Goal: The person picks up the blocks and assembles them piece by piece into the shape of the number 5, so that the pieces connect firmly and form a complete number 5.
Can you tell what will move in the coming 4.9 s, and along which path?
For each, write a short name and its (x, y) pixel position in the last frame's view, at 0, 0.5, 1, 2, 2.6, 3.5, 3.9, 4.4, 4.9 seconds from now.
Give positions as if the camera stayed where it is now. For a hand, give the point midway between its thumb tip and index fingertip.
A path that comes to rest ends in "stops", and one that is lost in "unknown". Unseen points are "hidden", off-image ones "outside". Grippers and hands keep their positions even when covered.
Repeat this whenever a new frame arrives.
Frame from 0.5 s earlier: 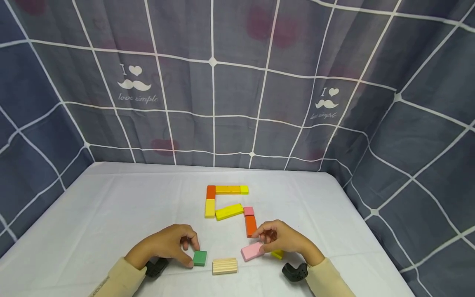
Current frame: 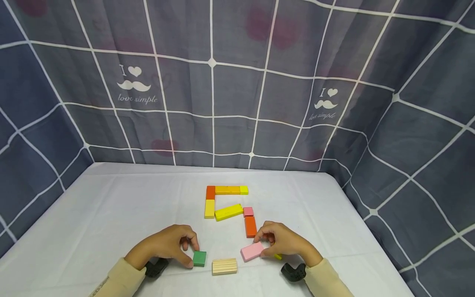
pink rectangular block: (252, 251) (248, 250) (244, 247) (243, 246) (243, 246) (239, 245) stops
right hand: (256, 253) (252, 251) (248, 249) (248, 248) (248, 248) (236, 259) (230, 267) stops

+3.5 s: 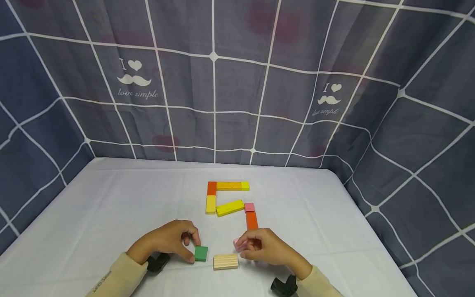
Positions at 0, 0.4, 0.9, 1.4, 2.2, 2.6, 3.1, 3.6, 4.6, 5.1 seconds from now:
striped natural wood block: (226, 262) (226, 262) (226, 262) (224, 258) (223, 253) stops
right hand: (237, 255) (232, 263) (230, 267) (230, 263) (228, 256) (228, 253) (229, 252) (231, 250) (272, 240) (279, 245)

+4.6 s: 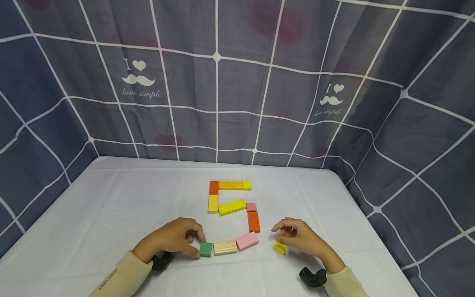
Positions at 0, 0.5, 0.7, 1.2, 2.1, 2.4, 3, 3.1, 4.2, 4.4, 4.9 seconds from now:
yellow cube: (281, 247) (281, 247) (281, 247) (279, 245) (258, 229) (248, 225) (228, 223) (225, 223) (217, 229) stops
right hand: (274, 239) (280, 244) (281, 245) (280, 247) (260, 233) (249, 229) (228, 226) (226, 227) (224, 224) (232, 223) (250, 234)

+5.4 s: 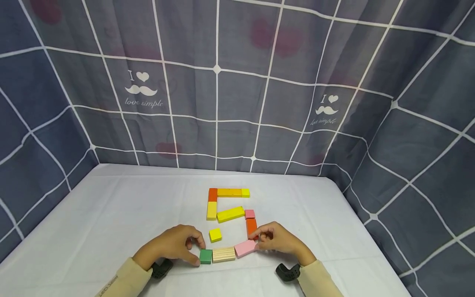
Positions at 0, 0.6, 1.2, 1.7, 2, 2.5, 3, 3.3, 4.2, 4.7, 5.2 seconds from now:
yellow cube: (215, 235) (215, 235) (215, 235) (215, 235) (215, 235) (205, 233) (193, 237) (192, 240) (195, 249) stops
left hand: (198, 261) (197, 253) (208, 236) (211, 240) (211, 241) (201, 240) (186, 243) (184, 246) (187, 254) stops

